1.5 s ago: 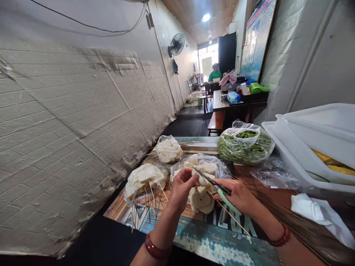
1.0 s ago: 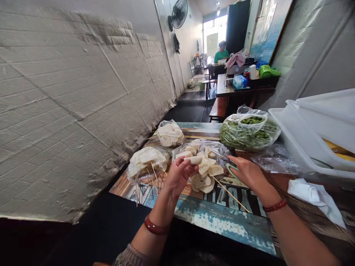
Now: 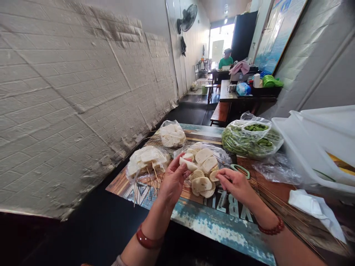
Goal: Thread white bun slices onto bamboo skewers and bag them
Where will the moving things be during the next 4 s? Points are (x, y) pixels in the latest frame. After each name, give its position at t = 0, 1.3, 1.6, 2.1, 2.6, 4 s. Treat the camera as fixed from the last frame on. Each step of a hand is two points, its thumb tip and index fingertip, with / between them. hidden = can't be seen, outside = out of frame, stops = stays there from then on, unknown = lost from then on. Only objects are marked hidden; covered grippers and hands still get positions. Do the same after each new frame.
white bun slice: (188, 164) (178, 159) (184, 157) (185, 159) (184, 159) (184, 162)

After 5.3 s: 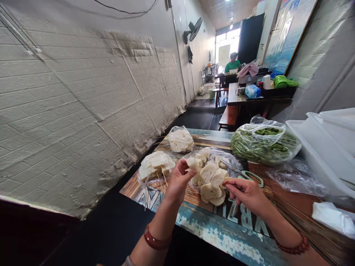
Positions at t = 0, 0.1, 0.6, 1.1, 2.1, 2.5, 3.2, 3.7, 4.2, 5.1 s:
bamboo skewer with bun slices: (223, 184) (223, 184) (221, 184) (223, 184) (223, 183) (222, 183) (219, 185) (220, 186) (221, 187) (216, 188)
white bun slice: (192, 164) (194, 164) (197, 159) (197, 160) (197, 161) (200, 162) (197, 165) (201, 167) (203, 165) (199, 162)
left hand: (198, 170)/(192, 162) (199, 170)/(192, 159) (195, 161)/(190, 155) (197, 162)/(192, 158) (198, 164)/(195, 159) (202, 166)/(198, 162) (201, 166)/(204, 160) (206, 166)/(210, 163) (196, 156)/(199, 154) (203, 162)/(205, 162)
right hand: (225, 185)/(221, 188) (225, 185)/(221, 188) (224, 187)/(220, 190) (226, 185)/(222, 188) (226, 185)/(222, 189) (223, 185)/(221, 189) (222, 187)/(219, 192) (222, 186)/(220, 193) (220, 187)/(221, 194) (218, 193)/(216, 196)

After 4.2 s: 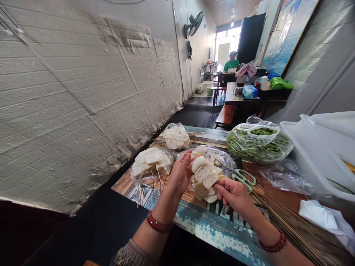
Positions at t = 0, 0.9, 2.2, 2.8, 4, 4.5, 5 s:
bamboo skewer with bun slices: (215, 185) (211, 186) (216, 184) (156, 168) (134, 178) stops
white bun slice: (198, 163) (194, 160) (195, 149) (133, 152) hidden hidden hidden
left hand: (192, 154)/(194, 152) (198, 160)/(200, 160) (137, 175)/(135, 171) (107, 175)/(119, 170) (112, 176)/(125, 167) unknown
right hand: (214, 185)/(214, 192) (212, 191)/(209, 194) (208, 193)/(212, 195) (141, 174)/(153, 179) (124, 183)/(126, 190) (129, 194)/(127, 192) (197, 206)/(193, 201)

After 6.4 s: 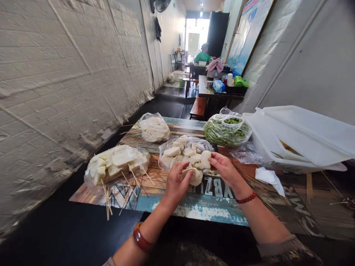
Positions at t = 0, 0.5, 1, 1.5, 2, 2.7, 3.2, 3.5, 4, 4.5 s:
small white bun slice: (206, 159) (191, 174) (179, 174) (181, 180) (183, 182) (181, 179) (184, 163) hidden hidden hidden
thin bamboo skewer: hidden hidden hidden hidden (234, 167) (225, 164) (215, 161) (222, 160) (225, 157) (227, 158)
left hand: (191, 172)/(191, 165) (195, 175)/(194, 173) (181, 175)/(180, 174) (180, 181)/(181, 181) (181, 185)/(181, 185) (181, 182)/(181, 181) (185, 167)/(184, 159) (187, 160)/(188, 154) (193, 167)/(195, 162) (196, 186)/(201, 175)
right hand: (208, 159)/(203, 156) (202, 180)/(200, 172) (241, 172)/(238, 171) (238, 169)/(238, 172) (238, 171)/(239, 174) unknown

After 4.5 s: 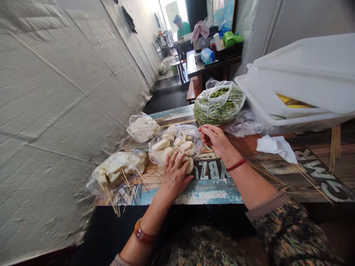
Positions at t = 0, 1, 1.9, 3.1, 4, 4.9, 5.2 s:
thin bamboo skewer: (207, 140) (194, 140) (192, 132) (180, 151) (181, 150) stops
oval white bun slice: hidden (181, 146) (173, 135) (166, 138) (167, 138) (168, 138) (166, 141)
left hand: (189, 175)/(191, 163) (184, 154)/(181, 147) (173, 135)/(171, 131) (165, 136)/(166, 134) (165, 136)/(168, 134) (162, 136)/(169, 132) (163, 138)/(170, 136)
right hand: (200, 129)/(200, 133) (184, 141)/(187, 143) (190, 136)/(186, 130) (182, 154)/(176, 149) (182, 153)/(178, 148) (183, 151)/(183, 156) (183, 152)/(185, 160)

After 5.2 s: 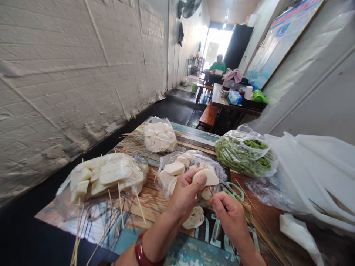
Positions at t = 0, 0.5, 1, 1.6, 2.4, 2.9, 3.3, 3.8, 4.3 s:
thin bamboo skewer: (211, 194) (216, 200) (217, 201) (217, 202) (214, 195) (231, 189) (244, 185) (244, 184) (234, 191)
oval white bun slice: (206, 177) (212, 186) (213, 188) (214, 190) (207, 180) (230, 177) (243, 171) (243, 172) (232, 179)
white bun slice: hidden hidden hidden hidden hidden (212, 184) (209, 181) (210, 171) (206, 173)
left hand: (208, 175)/(211, 172) (211, 186)/(216, 180) (210, 184)/(215, 181) (212, 184)/(219, 182) (208, 176)/(211, 174) (212, 175)/(209, 164) (208, 185)/(211, 179) (208, 171)/(206, 167) (200, 168)/(206, 165)
right hand: (213, 198)/(210, 207) (217, 200)/(214, 211) (216, 204)/(214, 212) (217, 202)/(215, 212) (213, 199)/(209, 206) (232, 190)/(224, 191) (245, 184)/(235, 184) (247, 185)/(235, 187) (236, 192)/(227, 196)

